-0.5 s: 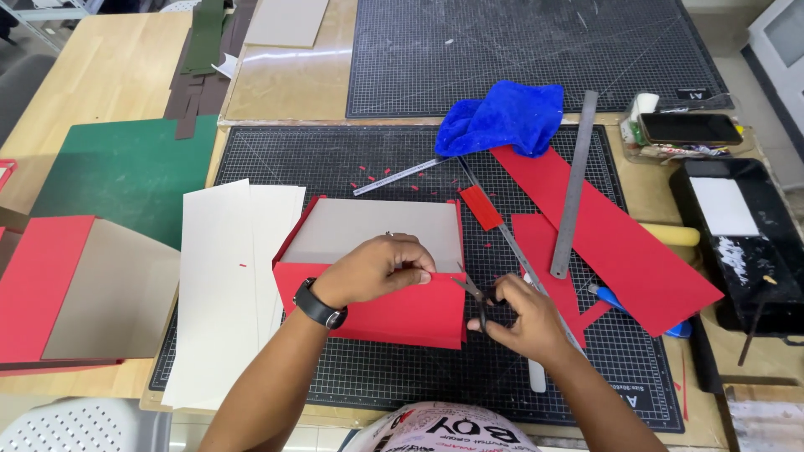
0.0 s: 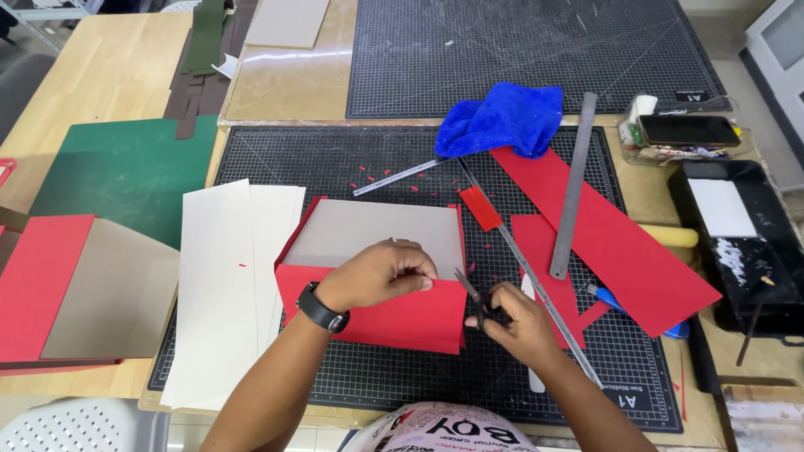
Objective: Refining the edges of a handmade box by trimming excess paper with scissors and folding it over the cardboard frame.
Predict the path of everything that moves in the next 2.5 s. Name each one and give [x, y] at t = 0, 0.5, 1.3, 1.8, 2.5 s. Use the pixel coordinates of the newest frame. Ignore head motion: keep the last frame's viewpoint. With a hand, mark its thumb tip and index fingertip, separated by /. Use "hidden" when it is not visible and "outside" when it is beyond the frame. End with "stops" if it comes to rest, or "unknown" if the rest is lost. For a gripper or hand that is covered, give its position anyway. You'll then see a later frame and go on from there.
red-covered cardboard box: [372, 274] [391, 297] [397, 270] [425, 256] [416, 310]
black and red scissors: [477, 299] [552, 318] stops
left hand: [431, 284]/[434, 284] [442, 373]/[439, 371] [354, 270]/[300, 238] [356, 265]/[319, 227] [361, 284]/[335, 267]
right hand: [472, 320]/[492, 313] [545, 332]/[565, 335] [483, 299]/[482, 269] [473, 277]/[504, 243] [474, 301]/[501, 309]

